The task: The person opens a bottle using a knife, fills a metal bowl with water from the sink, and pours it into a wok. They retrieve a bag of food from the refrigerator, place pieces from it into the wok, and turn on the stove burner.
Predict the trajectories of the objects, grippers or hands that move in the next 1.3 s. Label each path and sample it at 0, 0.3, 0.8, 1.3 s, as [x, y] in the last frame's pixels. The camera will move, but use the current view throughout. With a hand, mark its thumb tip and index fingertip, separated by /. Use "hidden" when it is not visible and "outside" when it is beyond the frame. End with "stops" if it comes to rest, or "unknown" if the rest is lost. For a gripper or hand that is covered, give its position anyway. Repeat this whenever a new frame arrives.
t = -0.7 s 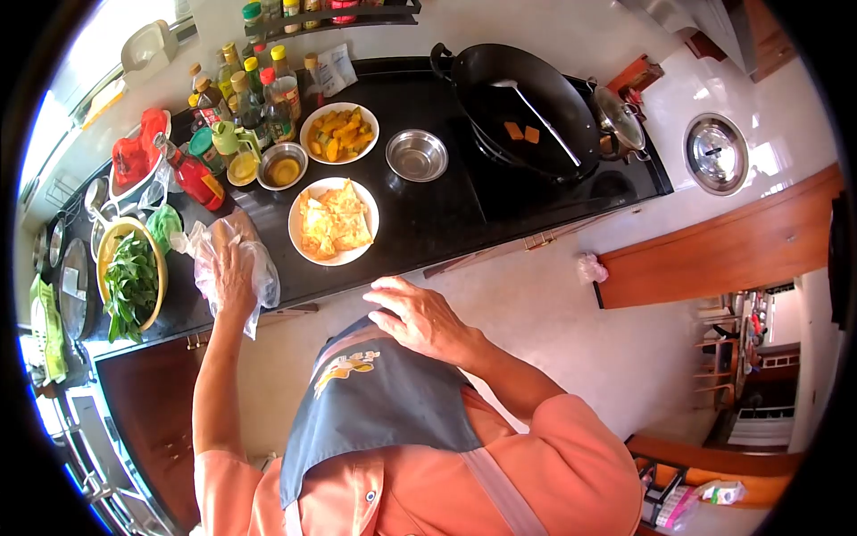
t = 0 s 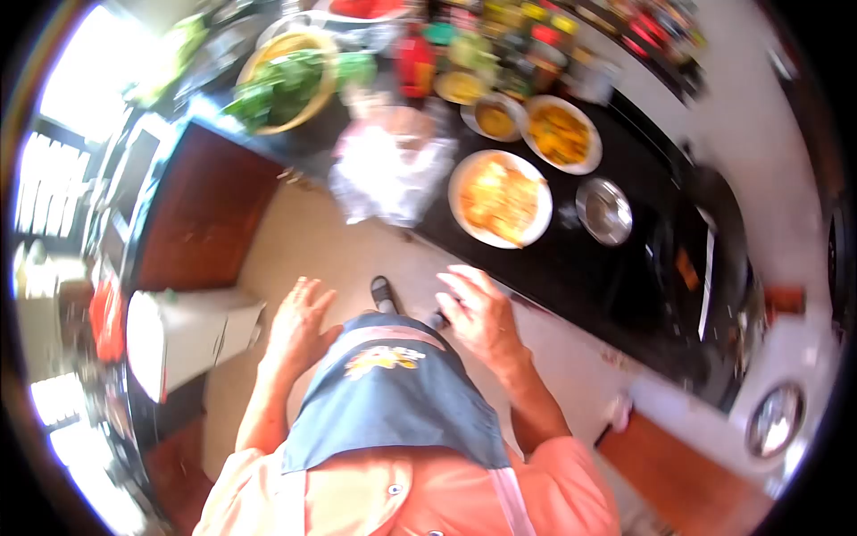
left hand: [338, 331]/[332, 293] [265, 336]/[258, 310] [164, 322]/[156, 308] [124, 268]/[119, 264]
right hand: [443, 297]/[446, 278] [322, 290]/[322, 269] [163, 288]/[161, 276] [129, 204]/[128, 198]

